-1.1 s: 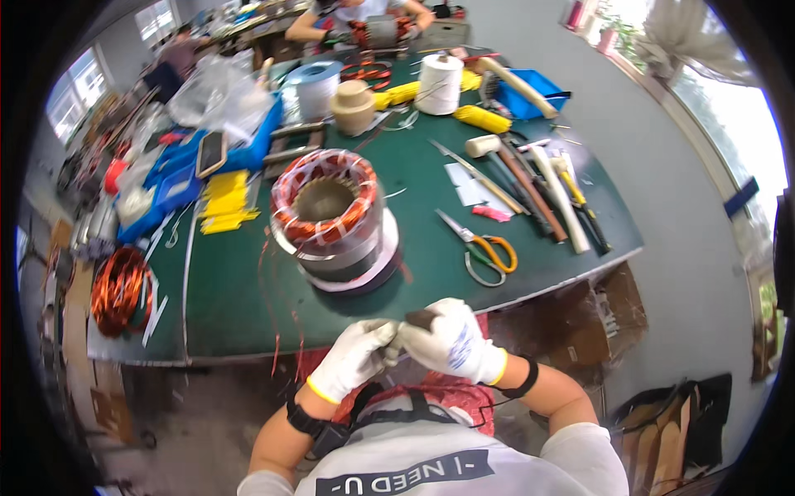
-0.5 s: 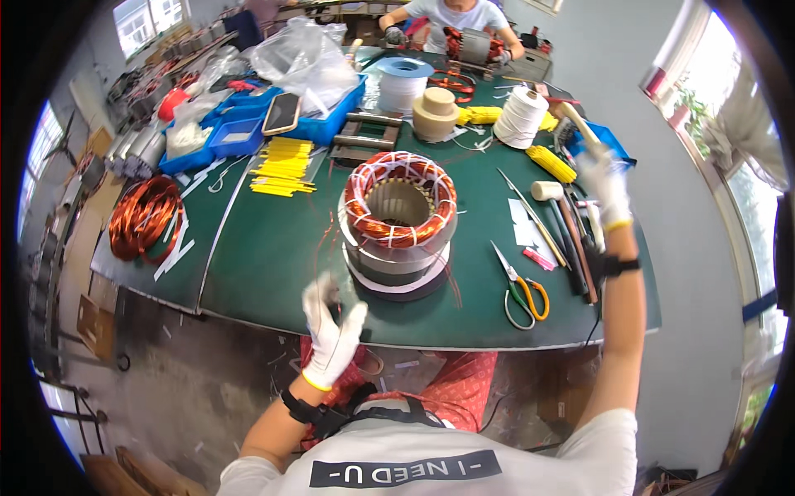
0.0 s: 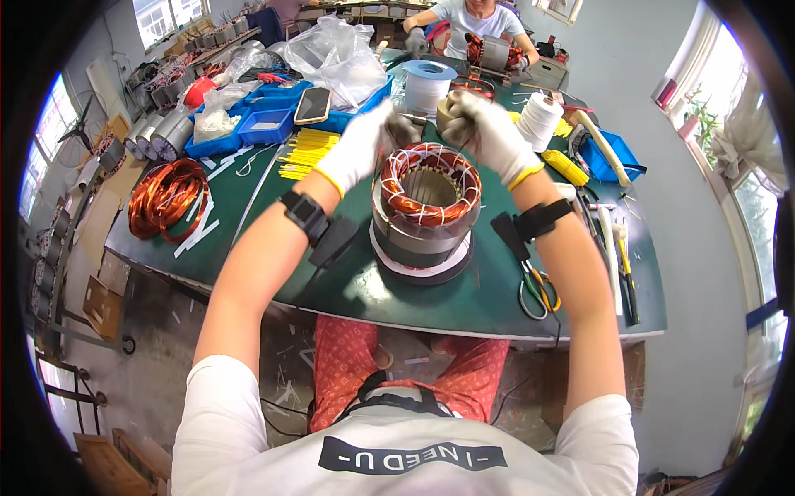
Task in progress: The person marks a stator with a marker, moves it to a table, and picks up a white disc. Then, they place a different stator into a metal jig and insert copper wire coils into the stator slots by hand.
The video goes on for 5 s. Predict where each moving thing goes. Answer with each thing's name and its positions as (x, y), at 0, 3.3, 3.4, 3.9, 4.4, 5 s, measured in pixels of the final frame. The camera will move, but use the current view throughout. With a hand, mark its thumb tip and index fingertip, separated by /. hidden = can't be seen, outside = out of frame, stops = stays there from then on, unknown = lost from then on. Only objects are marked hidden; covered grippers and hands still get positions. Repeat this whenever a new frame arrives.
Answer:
white and pink paint marker: hidden (687, 332) (680, 341) (632, 359) (598, 315) (588, 337)
small marker cap: hidden (678, 315) (671, 320) (620, 332) (579, 308) (556, 327)
left hand: (389, 100)/(411, 114) (440, 230)/(450, 190) (457, 222)/(459, 182) (429, 209)/(427, 183) (454, 206)/(448, 181) (415, 186)/(387, 185)
right hand: (464, 98)/(456, 102) (653, 320)/(646, 318) (655, 327)/(647, 325) (610, 349)/(605, 333) (586, 313)/(559, 308) (554, 330)/(539, 321)

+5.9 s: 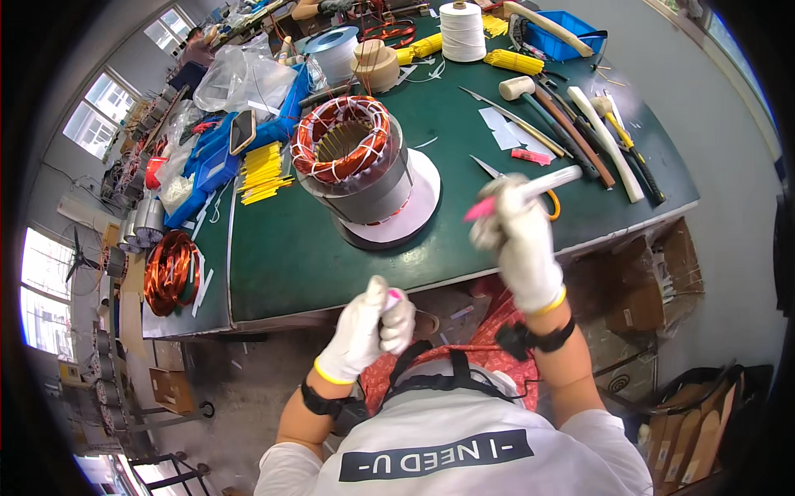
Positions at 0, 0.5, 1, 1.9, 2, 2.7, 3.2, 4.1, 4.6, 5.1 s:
white and pink paint marker: (524, 193) (417, 68) (413, 75) (436, 230) (432, 231) (484, 253) (449, 296) (592, 73) stops
small marker cap: (393, 298) (363, 281) (366, 284) (361, 288) (360, 288) (425, 270) (400, 298) hidden hidden hidden
left hand: (376, 277)/(390, 323) (371, 278)/(360, 281) (372, 279)/(361, 283) (364, 282)/(359, 285) (363, 282)/(359, 285) (439, 280)/(431, 261) (427, 307)/(417, 272) (330, 205)/(297, 186) (180, 255)/(169, 225) (328, 129)/(335, 109)
right hand: (491, 196)/(480, 202) (393, 93)/(401, 97) (391, 103)/(399, 108) (405, 208)/(402, 200) (403, 212)/(400, 205) (453, 267)/(454, 249) (476, 288)/(478, 299) (540, 163)/(539, 159) (491, 213)/(491, 209) (357, 155)/(372, 101)

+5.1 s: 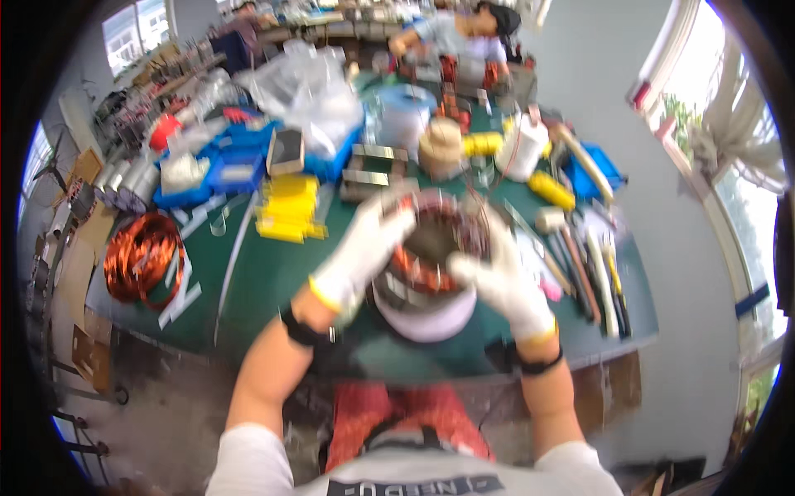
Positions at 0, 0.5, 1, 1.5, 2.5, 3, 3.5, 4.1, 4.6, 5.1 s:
copper-wound stator with white lacing: (429, 250) (428, 265) (428, 265) (428, 265) (445, 276) (462, 275) (465, 291) (186, 382) (113, 462) hidden
left hand: (410, 216)/(415, 193) (334, 205)/(339, 184) (275, 234)/(284, 248) (393, 297)/(396, 324) (395, 252)/(390, 260) (430, 238)/(437, 232) (430, 255)/(431, 243) (129, 386)/(171, 405) unknown
right hand: (449, 269)/(468, 213) (563, 219)/(529, 224) (577, 280)/(576, 267) (452, 327)/(444, 313) (470, 273)/(457, 261) (476, 268)/(468, 253) (495, 288)/(492, 267) (206, 347)/(193, 334) (106, 437)/(107, 432) unknown

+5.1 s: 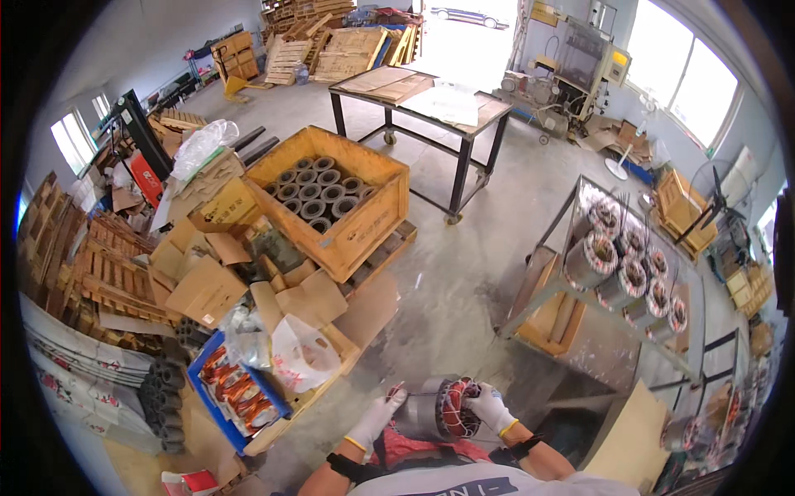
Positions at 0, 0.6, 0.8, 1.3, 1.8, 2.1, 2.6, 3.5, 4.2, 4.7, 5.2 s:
copper-wound stator with white lacing: (441, 409) (470, 218) (477, 171) (479, 123) (478, 123) (476, 119) (466, 109) (467, 108) hidden hidden hidden
left hand: (403, 392)/(402, 397) (444, 202)/(439, 226) (456, 157)/(451, 178) (464, 115)/(463, 131) (467, 117)/(466, 133) (459, 120)/(455, 131) (446, 116)/(445, 121) (468, 177)/(466, 175) (499, 294)/(500, 291) (554, 453)/(555, 449) outside
right hand: (462, 399)/(467, 392) (488, 230)/(491, 228) (493, 179)/(498, 181) (495, 130)/(498, 133) (492, 131)/(495, 133) (487, 123)/(489, 126) (475, 113)/(481, 118) (497, 208)/(503, 218) (440, 362)/(435, 372) unknown

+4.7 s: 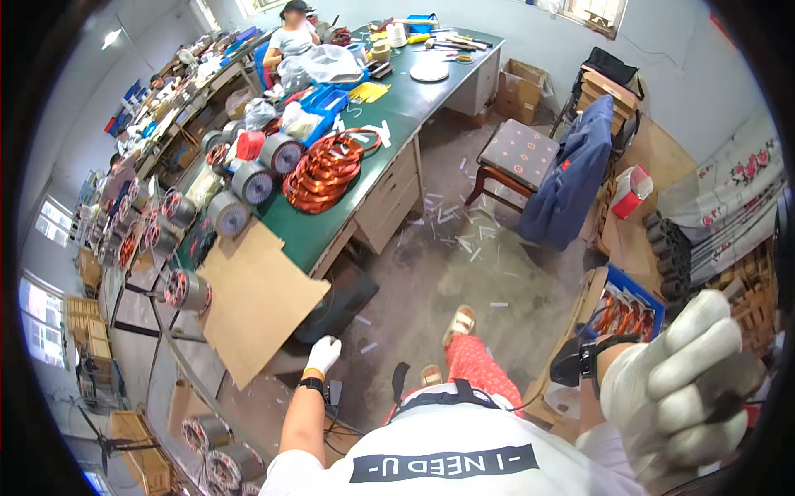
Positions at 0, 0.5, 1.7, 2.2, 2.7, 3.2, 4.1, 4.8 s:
white disc turntable with black base: (430, 71) (430, 71) (430, 71) (430, 71) (430, 71) (434, 87) (537, 58) (536, 57)
left hand: (339, 341)/(335, 342) (370, 262)/(366, 265) unknown
right hand: (677, 375)/(662, 405) (643, 101)/(643, 63) unknown

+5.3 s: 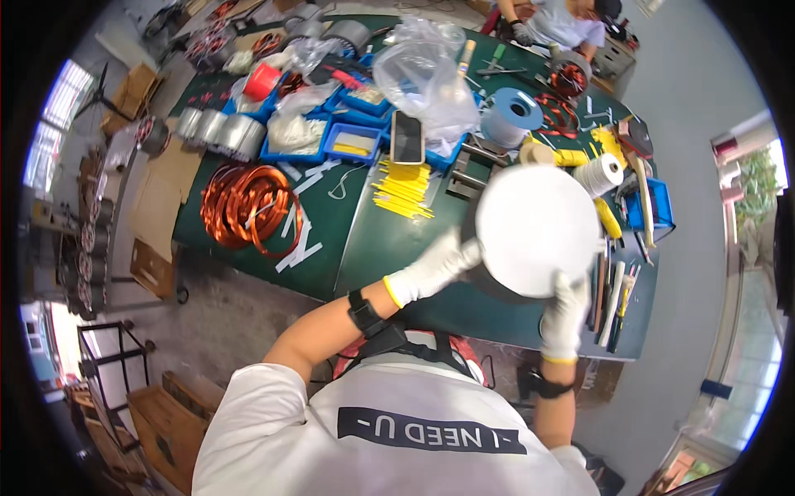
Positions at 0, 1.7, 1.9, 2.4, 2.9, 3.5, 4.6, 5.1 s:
white disc turntable with black base: (534, 231) (183, 184) (191, 184) (191, 184) (191, 184) (191, 184) (199, 184) (205, 177)
mallet with yellow and black handle: (622, 306) (622, 306) (622, 306) (622, 306) (622, 306) (618, 289) (202, 194) (213, 185)
left hand: (471, 242)/(464, 222) (226, 226)/(214, 215) (202, 240)/(193, 228) (235, 343)/(228, 341) (269, 369)/(264, 371) (261, 334)/(239, 328) (200, 199)/(204, 202) (201, 237)/(201, 234)
right hand: (566, 276)/(574, 257) (482, 375)/(495, 377) (500, 355)/(510, 355) (590, 319)/(605, 319) (604, 336)/(611, 331) (596, 308)/(606, 305) (209, 224)/(213, 210) (215, 223)/(219, 197)

